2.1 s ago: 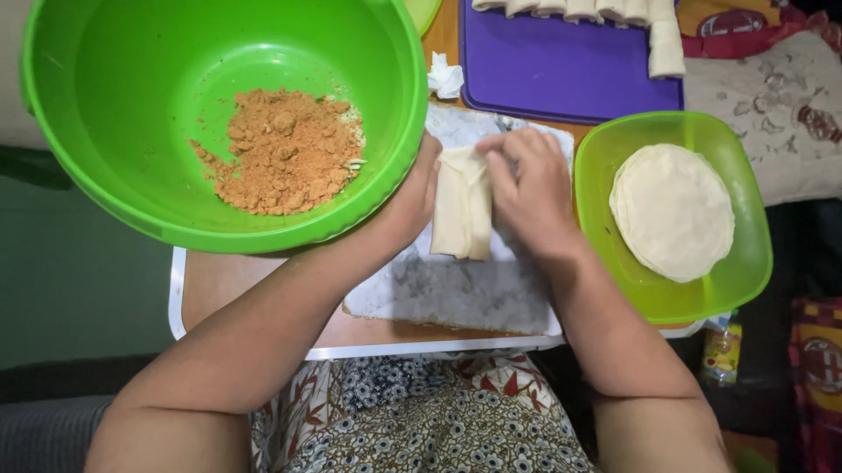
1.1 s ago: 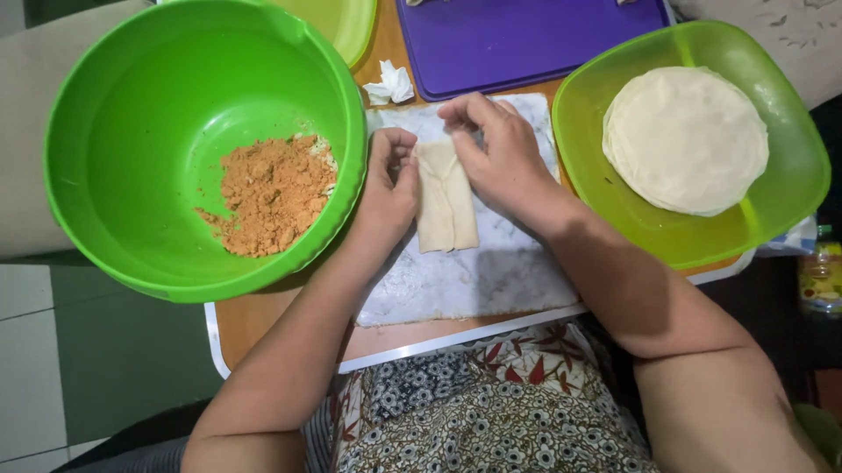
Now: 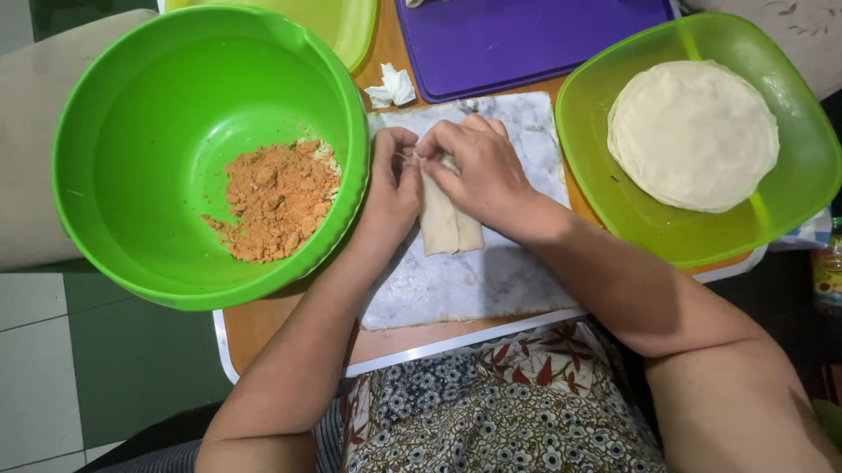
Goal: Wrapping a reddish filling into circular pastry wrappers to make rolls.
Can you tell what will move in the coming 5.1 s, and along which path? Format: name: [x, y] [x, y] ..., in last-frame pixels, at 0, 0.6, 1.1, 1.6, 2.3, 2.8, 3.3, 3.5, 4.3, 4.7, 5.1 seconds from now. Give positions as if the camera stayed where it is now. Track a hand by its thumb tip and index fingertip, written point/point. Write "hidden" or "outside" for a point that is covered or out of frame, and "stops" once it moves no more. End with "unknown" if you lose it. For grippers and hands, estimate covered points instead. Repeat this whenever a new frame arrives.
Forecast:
filled pastry roll: [449, 208] [438, 206] [439, 211] [430, 213] [422, 208] [425, 202] [427, 196] [427, 194] [419, 191] [421, 188] [429, 212]
left hand: [417, 161]/[414, 143] [404, 161]/[403, 147] [399, 174]/[392, 140] [415, 228]/[414, 213] [436, 276]/[428, 247] [427, 268]/[428, 242] [431, 220]/[430, 197] [427, 211]/[426, 193] [426, 241]/[426, 217] [427, 234]/[421, 204] [421, 248]/[420, 225]
right hand: [430, 170]/[427, 155] [427, 154]/[424, 137] [412, 150]/[413, 122] [436, 177]/[432, 164] [450, 248]/[435, 232] [460, 255]/[437, 225] [451, 212]/[439, 189] [449, 200]/[440, 187] [451, 241]/[437, 218] [448, 216]/[433, 201] [460, 233]/[450, 223]

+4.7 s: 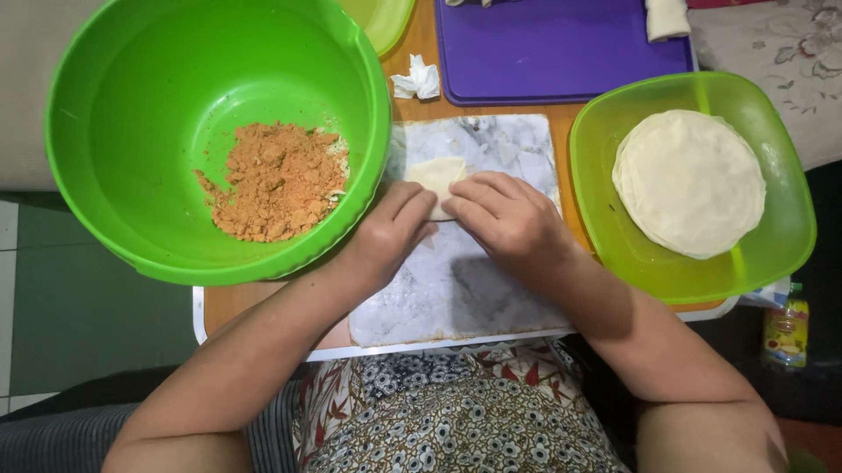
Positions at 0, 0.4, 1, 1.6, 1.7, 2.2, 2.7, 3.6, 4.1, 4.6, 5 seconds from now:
filled pastry roll: [438, 185] [446, 211] [443, 217] [447, 208] [446, 207] [445, 206] [446, 206] [457, 195] outside outside outside
left hand: [435, 233]/[435, 201] [431, 246]/[435, 223] [427, 220]/[427, 214] [435, 221]/[436, 196] [443, 236]/[438, 208] [431, 214]/[428, 190] [435, 235]/[435, 204] [467, 241]/[454, 198] [512, 210]/[522, 151] [494, 190]/[508, 155] [489, 181]/[504, 143]
right hand: [462, 217]/[451, 200] [474, 236]/[466, 225] [463, 218]/[466, 209] [459, 214]/[458, 194] [458, 222]/[454, 195] [468, 204]/[472, 180] [443, 238]/[443, 167] [479, 214]/[473, 185] outside outside outside

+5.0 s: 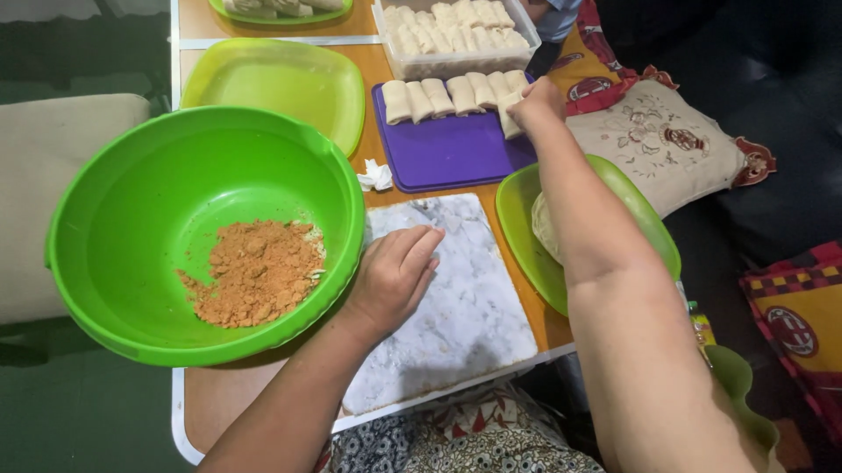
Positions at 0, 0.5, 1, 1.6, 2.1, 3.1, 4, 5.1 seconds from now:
round pastry wrapper: [543, 226] [543, 226] [543, 226] [543, 226] [543, 226] [543, 226] [544, 234] [521, 236]
left hand: [435, 262]/[440, 232] [431, 262]/[437, 225] [430, 261]/[434, 224] [440, 261]/[442, 247] [505, 276]/[529, 250] [552, 247]/[559, 241] [565, 228]/[573, 218] [563, 180]/[571, 175]
right hand: [508, 111]/[528, 96] [516, 107]/[526, 93] [511, 97]/[510, 92] [581, 139]/[592, 143] [649, 224]/[643, 214] [618, 244]/[613, 239] [640, 223]/[634, 219] [623, 218]/[624, 203]

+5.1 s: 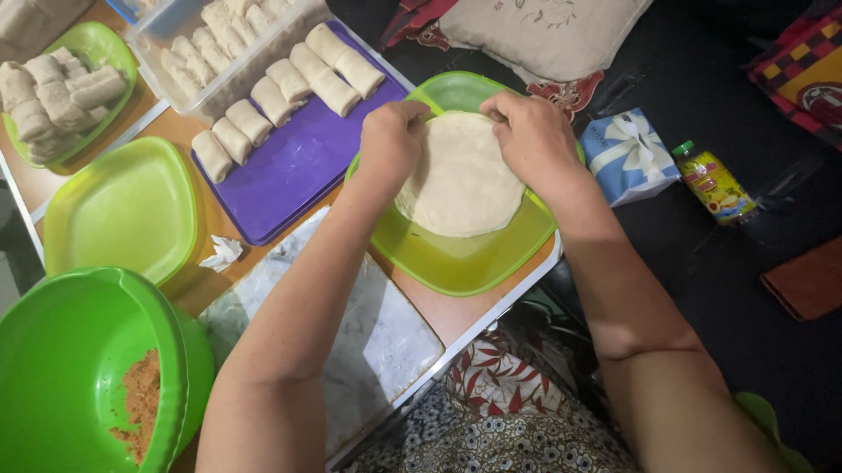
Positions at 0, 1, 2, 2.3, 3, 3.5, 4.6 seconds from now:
left hand: [419, 121]/[425, 109] [423, 120]/[419, 117] [451, 141]/[438, 121] [448, 147]/[433, 140] [424, 127]/[423, 124] [428, 135]/[423, 119] [434, 196]/[435, 181]
right hand: [496, 125]/[486, 109] [501, 112]/[495, 98] [488, 133]/[475, 118] [483, 134]/[477, 123] [463, 139]/[459, 113] [449, 151]/[446, 135] [471, 174]/[470, 157]

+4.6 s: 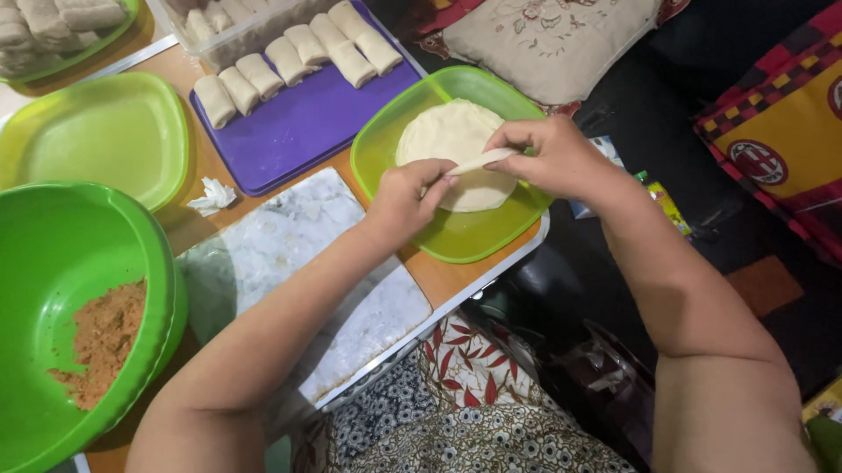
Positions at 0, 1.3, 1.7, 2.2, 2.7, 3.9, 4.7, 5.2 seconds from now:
round pastry wrapper: [474, 177] [346, 253] [273, 307] [314, 302] [337, 310] [311, 316] [319, 317] [323, 316]
left hand: [453, 182]/[455, 169] [321, 261]/[324, 246] [294, 370]/[280, 345] [269, 306]/[256, 298] [282, 292]/[274, 295] [259, 306]/[254, 282] [255, 291]/[259, 278] [258, 294]/[263, 286]
right hand: [492, 165]/[491, 151] [339, 206]/[327, 201] [347, 303]/[322, 299] [294, 272]/[287, 247] [291, 270]/[297, 257] [298, 266]/[285, 256] [287, 267]/[277, 255] [291, 261]/[283, 245]

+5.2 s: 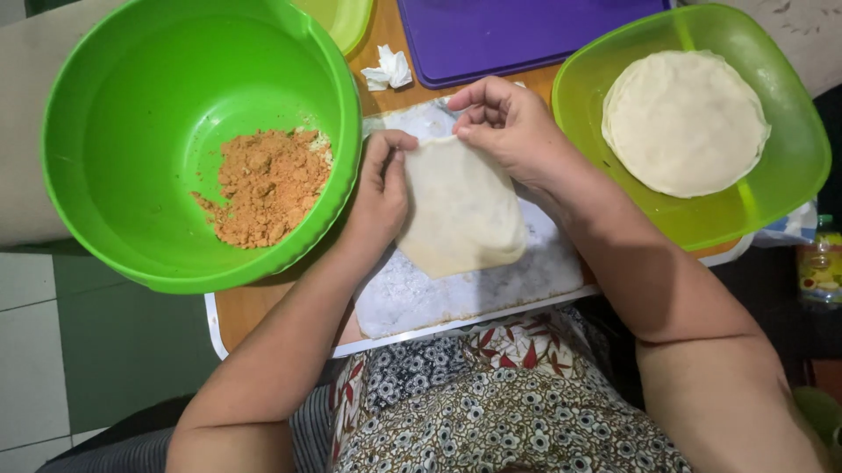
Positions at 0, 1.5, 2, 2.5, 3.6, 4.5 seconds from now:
round pastry wrapper: [460, 206] [464, 217] [461, 209] [461, 205] [469, 207] [477, 218]
left hand: [401, 153]/[411, 147] [438, 157]/[437, 138] [429, 142]/[431, 145] [415, 149]/[421, 135] [432, 183]/[442, 152] [494, 165]/[497, 157]
right hand: [457, 132]/[453, 109] [456, 150]/[447, 113] [453, 138]/[447, 105] [454, 123]/[445, 105] [505, 97]/[498, 88] [515, 181]/[522, 157]

